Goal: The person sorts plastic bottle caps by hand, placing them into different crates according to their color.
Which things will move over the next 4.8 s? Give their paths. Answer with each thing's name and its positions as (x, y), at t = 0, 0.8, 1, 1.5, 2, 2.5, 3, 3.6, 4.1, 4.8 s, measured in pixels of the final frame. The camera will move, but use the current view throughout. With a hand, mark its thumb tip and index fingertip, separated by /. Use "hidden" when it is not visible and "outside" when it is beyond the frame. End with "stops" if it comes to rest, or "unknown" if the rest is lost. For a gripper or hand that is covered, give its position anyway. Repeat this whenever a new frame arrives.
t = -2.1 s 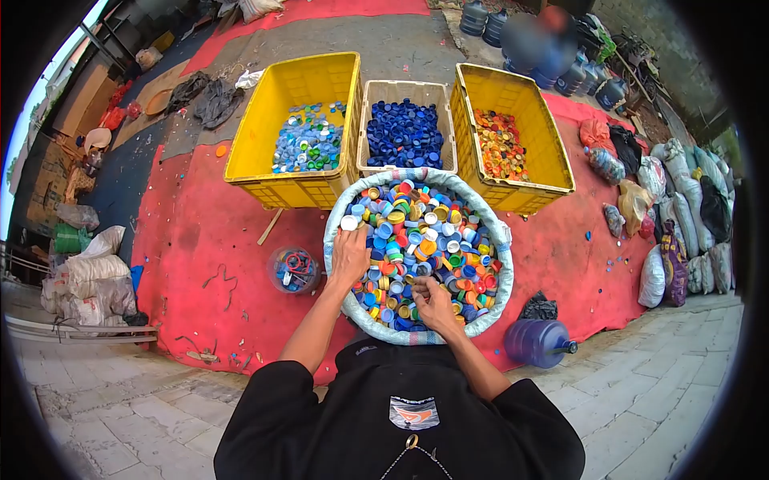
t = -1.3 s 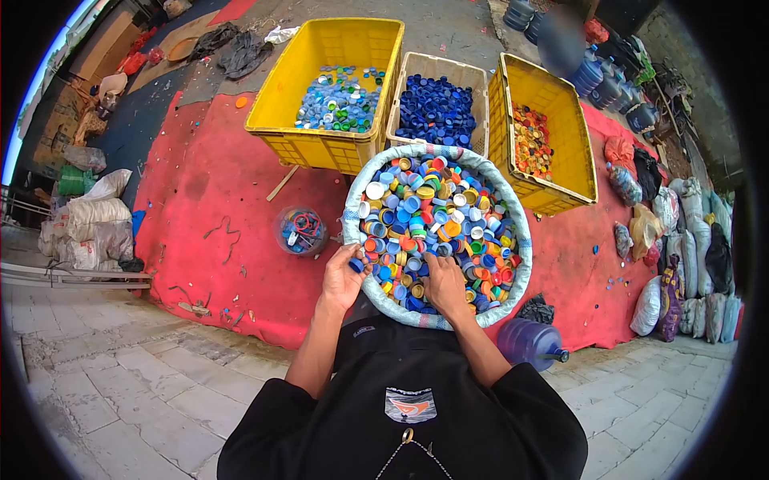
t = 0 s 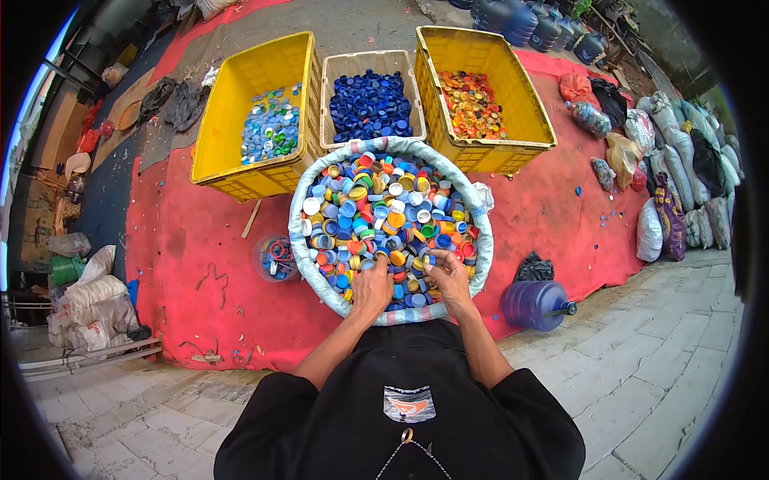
dark blue bottle caps: hidden (365, 273) (370, 278) (361, 276) (343, 269) (341, 269) (333, 232) (337, 154) hidden hidden
dark blue bottle caps: hidden (407, 255) (398, 256) (398, 254) (392, 251) (386, 247) (380, 243) (378, 160) hidden hidden
left hand: (391, 277)/(384, 264) (360, 249)/(372, 252) (373, 251)/(385, 255) (363, 247)/(373, 251) (338, 254)/(346, 247) (333, 253)/(341, 249) (329, 248)/(335, 215) (338, 165)/(342, 141) (349, 99)/(347, 96) (314, 192)/(314, 189)
right hand: (426, 266)/(428, 253) (401, 268)/(403, 244) (392, 268)/(395, 245) (392, 268)/(397, 246) (397, 277)/(389, 267) (389, 273)/(389, 268) (394, 235)/(386, 227) (386, 156)/(377, 145) (374, 97)/(372, 94) (381, 194)/(385, 181)

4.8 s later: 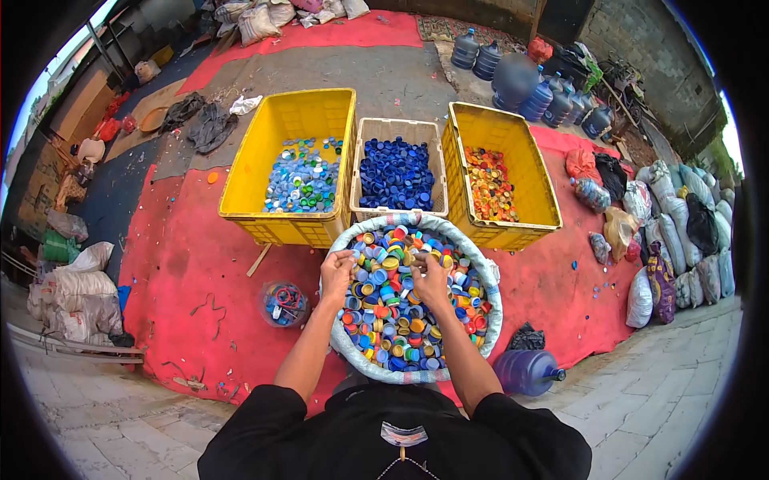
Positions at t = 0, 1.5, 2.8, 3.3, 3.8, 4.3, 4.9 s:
light blue bottle caps: hidden (437, 333) hidden (408, 342) (408, 332) (333, 253) hidden
light blue bottle caps: hidden hidden (325, 293) (355, 254) (340, 262) (296, 248) hidden
left hand: (354, 257)/(353, 253) (386, 285)/(380, 264) (339, 289)/(333, 284) (358, 264)/(351, 236) (337, 248)/(346, 246) (297, 260)/(298, 237) (285, 193)/(292, 196)
right hand: (413, 268)/(417, 256) (446, 324)/(438, 313) (380, 290)/(387, 290) (418, 333)/(404, 324) (412, 339)/(401, 319) (333, 264)/(329, 242) (303, 208)/(311, 203)

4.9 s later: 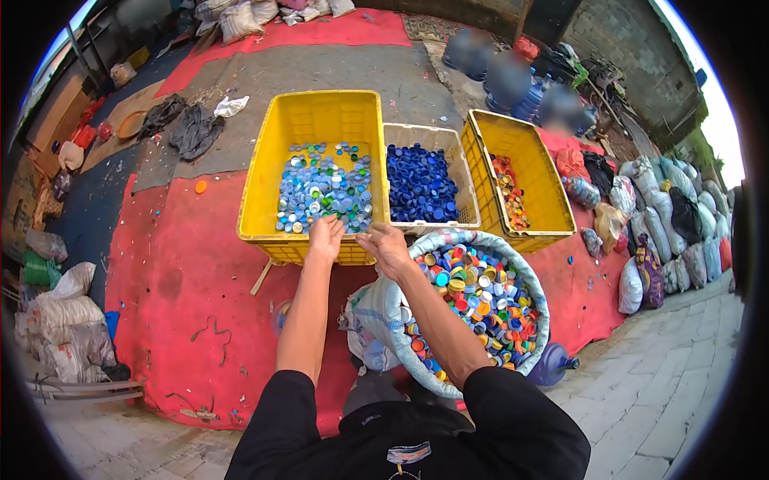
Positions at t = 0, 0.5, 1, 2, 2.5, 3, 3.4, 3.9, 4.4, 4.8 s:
orange bottle caps: hidden hidden hidden hidden hidden (424, 362) hidden hidden hidden (474, 329)
red bottle caps: hidden hidden hidden hidden hidden hidden hidden (491, 346) (492, 349) (505, 334)
left hand: (332, 213)/(333, 214) (396, 291)/(393, 284) (426, 352)/(419, 340) (448, 342)/(453, 318) (452, 338)/(450, 319) (419, 352)/(420, 344) (437, 359)/(425, 352) (441, 353)/(432, 345) (452, 342)/(448, 336) (472, 325)/(477, 314)
right hand: (367, 233)/(369, 225) (436, 343)/(436, 332) (468, 310)/(473, 294) (504, 348)/(494, 336) (480, 350)/(478, 336) (458, 340)/(454, 320) (454, 340)/(452, 317) (499, 329)/(486, 326) (500, 342)/(489, 329) (511, 345)/(501, 317)

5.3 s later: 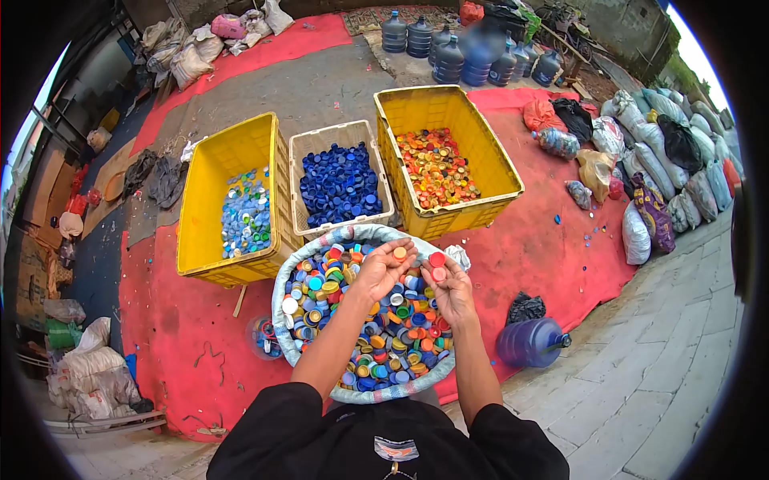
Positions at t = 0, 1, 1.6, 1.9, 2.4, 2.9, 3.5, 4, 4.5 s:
dark blue bottle caps: hidden hidden hidden hidden (414, 348) (412, 352) hidden hidden (365, 351)
left hand: (400, 261)/(408, 241) (319, 288)/(320, 282) (307, 341)/(306, 336) (319, 337)/(310, 331) (328, 329)/(310, 324) (323, 330)/(310, 322) (272, 356)/(277, 355) (305, 336)/(292, 325) (317, 326)/(300, 311)
right hand: (438, 282)/(437, 256) (406, 262)/(406, 245) (386, 274)/(383, 261) (379, 279)/(384, 261) (424, 339)/(411, 333) (409, 338)/(405, 334) (326, 328)/(320, 314) (336, 325)/(336, 311) (367, 353)/(354, 336)

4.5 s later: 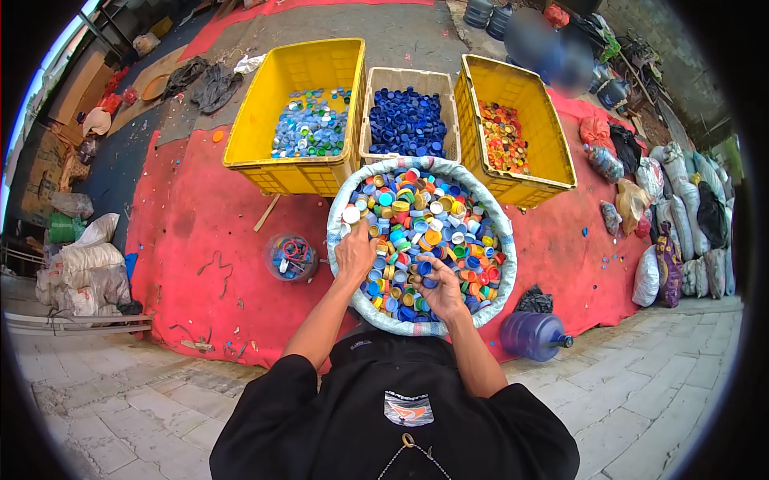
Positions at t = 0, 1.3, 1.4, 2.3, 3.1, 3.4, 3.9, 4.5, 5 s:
dark blue bottle caps: (428, 275) (437, 179) (432, 142) hidden hidden hidden hidden hidden hidden
dark blue bottle caps: hidden (398, 166) (402, 130) hidden hidden hidden hidden hidden hidden
light blue bottle caps: hidden hidden hidden hidden (450, 239) (453, 290) (458, 299) hidden hidden
light blue and turquoise bottle caps: hidden hidden hidden hidden hidden hidden hidden (367, 257) (355, 277)
left hand: (377, 242)/(365, 222) (396, 168)/(401, 156) (399, 127)/(404, 128) (386, 253)/(386, 251) (403, 237)/(395, 228) (419, 220)/(418, 200) (422, 219)/(419, 203) (362, 232)/(367, 237) (357, 253)/(356, 256)
right hand: (431, 276)/(420, 258) (436, 194)/(430, 169) (433, 154)/(428, 136) (422, 240)/(435, 215) (439, 248)/(449, 233) (469, 275)/(453, 262) (477, 283)/(460, 272) (429, 248)/(437, 239) (392, 248)/(406, 232)

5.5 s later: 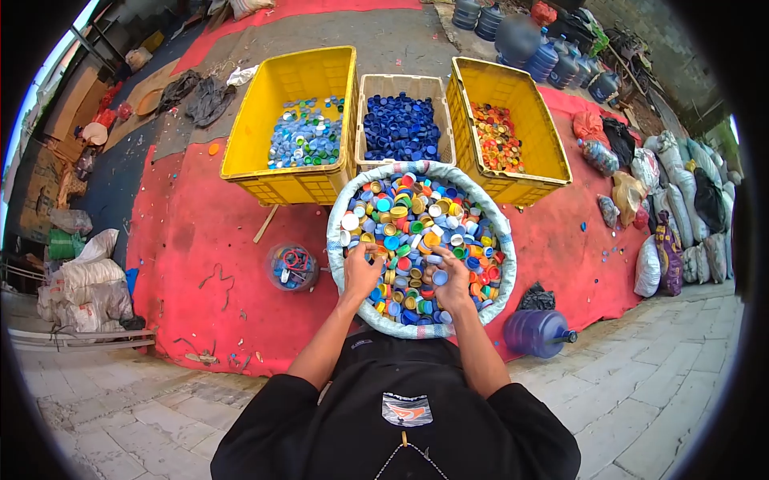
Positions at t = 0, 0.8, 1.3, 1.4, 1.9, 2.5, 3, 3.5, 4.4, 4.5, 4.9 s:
light blue bottle caps: (440, 277) (449, 291) (424, 268) (414, 263) (344, 239) hidden hidden hidden hidden hidden hidden
light blue and turquoise bottle caps: (371, 265) (392, 239) (359, 262) (352, 260) (303, 230) hidden hidden hidden hidden hidden hidden
left hand: (383, 256)/(373, 249) (392, 240)/(394, 238) (364, 276)/(363, 250) (356, 274)/(351, 246) (304, 237)/(305, 221) (284, 180)/(288, 178) (350, 240)/(346, 233) (379, 257)/(375, 251) (440, 271)/(442, 253) (448, 271)/(451, 253) (452, 268)/(458, 250)
right hand: (446, 256)/(433, 247) (458, 286)/(445, 268) (428, 286)/(411, 251) (419, 283)/(402, 247) (344, 254)/(337, 228) (302, 214)/(309, 199) (405, 274)/(405, 258) (443, 265)/(439, 243) (498, 295)/(490, 284) (495, 301)/(488, 289) (494, 299)/(491, 290)

